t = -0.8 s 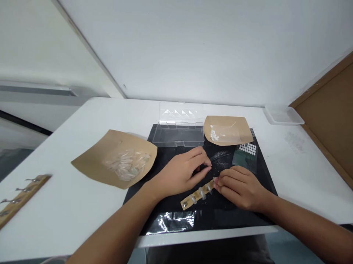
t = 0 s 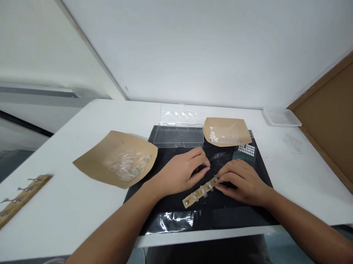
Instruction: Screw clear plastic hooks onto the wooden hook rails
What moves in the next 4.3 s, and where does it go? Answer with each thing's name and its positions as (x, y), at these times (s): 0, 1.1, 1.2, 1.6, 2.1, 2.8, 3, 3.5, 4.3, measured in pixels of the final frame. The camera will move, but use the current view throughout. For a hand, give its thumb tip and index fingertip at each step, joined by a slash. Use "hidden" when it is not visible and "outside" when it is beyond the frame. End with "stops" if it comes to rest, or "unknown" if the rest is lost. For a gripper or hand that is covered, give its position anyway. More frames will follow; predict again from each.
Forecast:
left hand: (207, 168)/(209, 168) (209, 170)/(211, 169) (209, 171)/(208, 171) (203, 162)/(195, 170) (203, 163)/(196, 171) (177, 217)/(185, 224) (178, 209)/(180, 215) (179, 214)/(182, 206) (179, 231)/(184, 204)
right hand: (219, 185)/(221, 184) (265, 139)/(257, 133) (258, 145)/(254, 142) (250, 155)/(249, 150) (253, 155)/(252, 155) (257, 157)/(254, 157) stops

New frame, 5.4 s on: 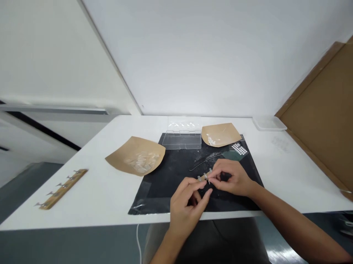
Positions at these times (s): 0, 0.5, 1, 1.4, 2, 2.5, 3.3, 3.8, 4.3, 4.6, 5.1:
wooden rail with metal pegs and clear pieces: (202, 179) (202, 179) (202, 179) (202, 179) (195, 185) hidden hidden hidden (195, 184) (200, 180) (201, 181)
white adhesive dot: (208, 180) (207, 181) (208, 183) (209, 187) (196, 188) (187, 188) stops
left hand: (208, 189)/(209, 184) (205, 186)/(208, 184) (204, 189)/(208, 187) (204, 192)/(210, 189) (186, 191)/(185, 181) (185, 190)/(188, 191) (186, 189)/(189, 190) (185, 189)/(190, 189) stops
right hand: (211, 180)/(209, 180) (209, 182)/(207, 182) (211, 186)/(209, 185) (210, 188)/(210, 189) (204, 179)/(205, 181) (189, 186)/(193, 189) (188, 185)/(193, 189) (188, 186)/(192, 190) (191, 189)/(194, 193) (210, 171)/(209, 167) (212, 178)/(209, 170)

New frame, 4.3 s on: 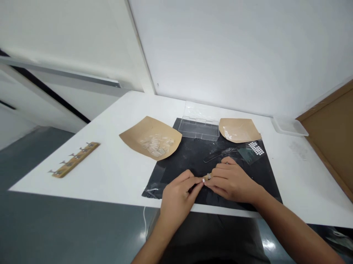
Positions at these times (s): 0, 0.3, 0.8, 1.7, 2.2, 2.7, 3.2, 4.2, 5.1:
wooden rail with metal pegs and clear pieces: (210, 177) (217, 174) (217, 177) (224, 179) (227, 175) (226, 177) (227, 175) (226, 185) (226, 185)
small clear plastic tip: hidden hidden (229, 168) hidden hidden hidden hidden (242, 163) hidden
left hand: (202, 180)/(206, 181) (201, 181)/(204, 181) (203, 181)/(203, 179) (228, 180)/(225, 170) (227, 173)/(228, 168) (227, 173)/(228, 166) (228, 172)/(230, 163) (233, 169)/(237, 166) (234, 175)/(234, 171)
right hand: (209, 183)/(210, 186) (230, 167)/(228, 163) (229, 174)/(226, 166) (231, 177)/(226, 168) (234, 180)/(227, 172) (232, 173)/(230, 175) (234, 168)/(232, 169) (244, 163)/(244, 161) (239, 167)/(235, 159)

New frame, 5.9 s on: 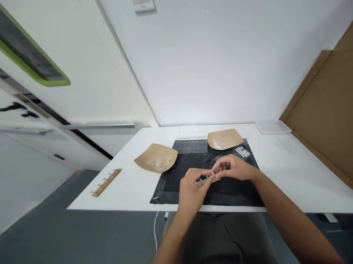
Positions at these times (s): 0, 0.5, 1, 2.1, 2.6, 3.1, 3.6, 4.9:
small metal peg: (213, 174) (213, 173) (214, 174) (214, 165) (215, 161) (216, 159) (215, 161) (215, 168)
left hand: (212, 175)/(213, 174) (211, 176)/(214, 173) (216, 177)/(216, 177) (185, 155)/(185, 159) (192, 176)/(190, 190) (193, 182)/(188, 184) (197, 177)/(200, 178) (204, 137)/(206, 135)
right hand: (215, 178)/(212, 174) (214, 176)/(213, 172) (214, 176)/(211, 169) (214, 168)/(215, 166) (216, 162)/(216, 161) (217, 161)/(217, 159) (217, 164)/(217, 162) (218, 169)/(219, 168)

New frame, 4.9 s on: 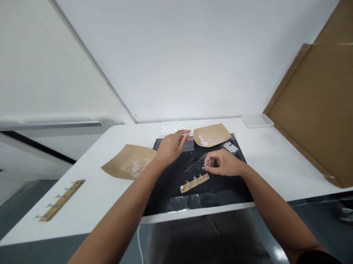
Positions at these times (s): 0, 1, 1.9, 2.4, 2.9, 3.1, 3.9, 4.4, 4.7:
wooden rail with metal pegs and clear pieces: (195, 183) (197, 181) (196, 180) (197, 174) stops
clear sheet of white adhesive dots: (228, 149) (228, 149) (228, 149) (225, 152) (225, 156) (225, 157) (227, 161) stops
small metal peg: (203, 168) (208, 176) (208, 177) (210, 174) stops
left hand: (189, 136)/(192, 133) (200, 187)/(198, 179) (197, 181)/(199, 178) (200, 176)/(201, 172) (208, 167)/(211, 154) (204, 168)/(205, 155) (203, 172)/(203, 158) stops
right hand: (207, 170)/(207, 169) (208, 176)/(208, 176) (205, 180)/(207, 177) (235, 143)/(234, 147) (233, 152)/(230, 149) (234, 152)/(231, 149) (228, 157)/(227, 153) (228, 157)/(228, 155) (231, 158)/(229, 157)

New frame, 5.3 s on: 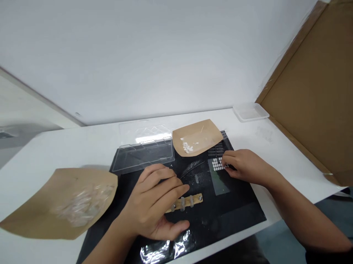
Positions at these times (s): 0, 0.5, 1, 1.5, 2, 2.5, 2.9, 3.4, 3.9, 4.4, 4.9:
clear sheet of white adhesive dots: (220, 175) (221, 176) (222, 176) (222, 172) (222, 171) (221, 169) (222, 168) (222, 171) (218, 170) stops
white adhesive dot: hidden hidden hidden hidden hidden hidden hidden hidden (211, 181) (204, 189) (204, 187)
left hand: (190, 217)/(190, 191) (189, 221)/(189, 191) (190, 218)/(188, 190) (189, 221)/(188, 190) (190, 218)/(189, 190) (190, 222)/(189, 192) (190, 223)/(190, 191) (191, 222)/(190, 191) (197, 193)/(200, 189) (204, 193)/(204, 192) (201, 190)/(204, 191)
right hand: (229, 166)/(228, 169) (229, 166)/(224, 168) (229, 163)/(222, 165) (231, 164)/(228, 164) (229, 160)/(232, 166) (229, 159)/(231, 163) (231, 159)/(232, 164) (230, 159)/(225, 157) (215, 177)/(216, 176) (208, 185)/(211, 190) (208, 188)/(211, 190)

